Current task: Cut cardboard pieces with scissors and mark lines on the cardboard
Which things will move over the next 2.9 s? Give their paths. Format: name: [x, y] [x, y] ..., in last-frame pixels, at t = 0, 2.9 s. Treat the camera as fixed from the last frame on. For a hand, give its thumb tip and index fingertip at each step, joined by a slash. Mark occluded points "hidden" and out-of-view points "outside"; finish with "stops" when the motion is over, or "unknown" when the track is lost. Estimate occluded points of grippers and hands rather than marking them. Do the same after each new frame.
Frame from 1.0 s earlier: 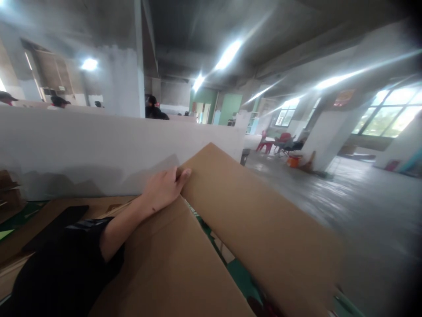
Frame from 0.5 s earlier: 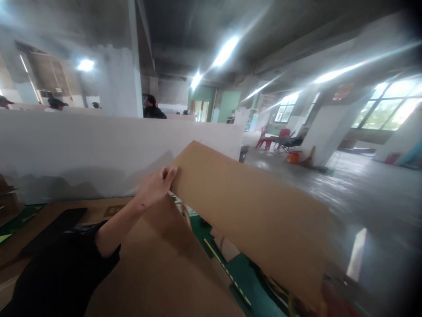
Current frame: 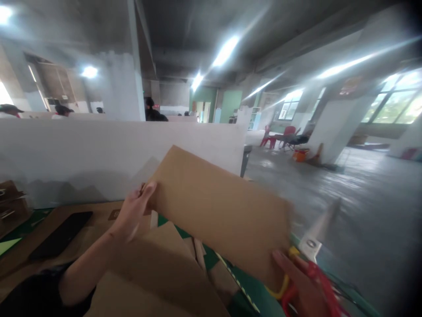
rectangular cardboard panel: [221, 214] [207, 220]
red and yellow scissors: [307, 255] [286, 242]
left hand: [157, 182]/[157, 191] [181, 251]/[194, 244]
right hand: [273, 250]/[268, 253] [277, 232]/[258, 230]

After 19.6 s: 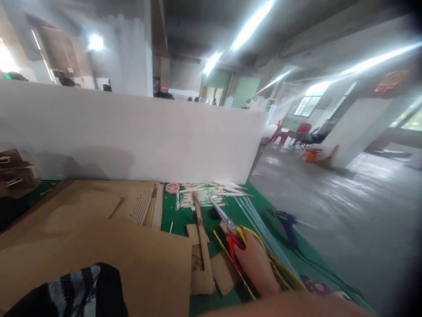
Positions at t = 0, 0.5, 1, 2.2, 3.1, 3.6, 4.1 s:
rectangular cardboard panel: [112, 260] [112, 260] [112, 260] [112, 260] [132, 244] [135, 245] [136, 249]
red and yellow scissors: [233, 231] [228, 241] [223, 252] [196, 263] [234, 220] [226, 221] [230, 219]
small cardboard template piece: hidden hidden hidden [176, 273] [193, 258] [186, 262] [178, 259]

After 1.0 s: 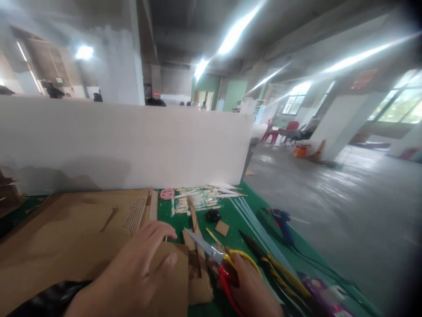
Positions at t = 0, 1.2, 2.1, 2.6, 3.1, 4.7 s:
rectangular cardboard panel: [99, 269] [99, 269] [123, 257] [127, 258] [128, 262] [153, 262]
red and yellow scissors: [220, 256] [192, 271] [229, 222] [221, 224] [225, 221] [230, 222]
small cardboard template piece: hidden [171, 284] [189, 266] [181, 271] [173, 269] [171, 266]
left hand: [165, 258]/[170, 238] [175, 301]/[178, 241] [173, 275]/[181, 264] [175, 287]/[179, 266] [166, 282]/[176, 256] [167, 282]/[174, 248]
right hand: [225, 280]/[225, 257] [203, 287]/[195, 264] [230, 227]/[233, 223] [224, 230]/[228, 224] [227, 227]/[231, 220] unknown

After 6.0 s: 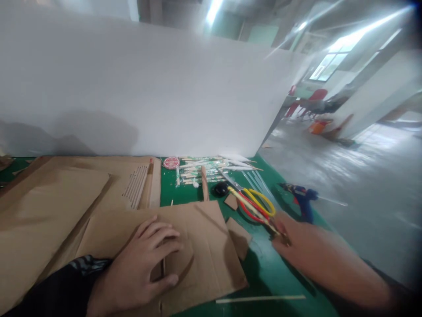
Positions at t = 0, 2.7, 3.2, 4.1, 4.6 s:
rectangular cardboard panel: [155, 255] [146, 251] stops
yellow pencil: [257, 214] [244, 223] [227, 227] [223, 215] [217, 225]
small cardboard template piece: [177, 258] hidden hidden [175, 233] [175, 233]
right hand: [277, 236]/[280, 237] [203, 217]/[208, 239] [206, 218]/[209, 240] [192, 209]/[191, 219] [187, 212]/[186, 230]

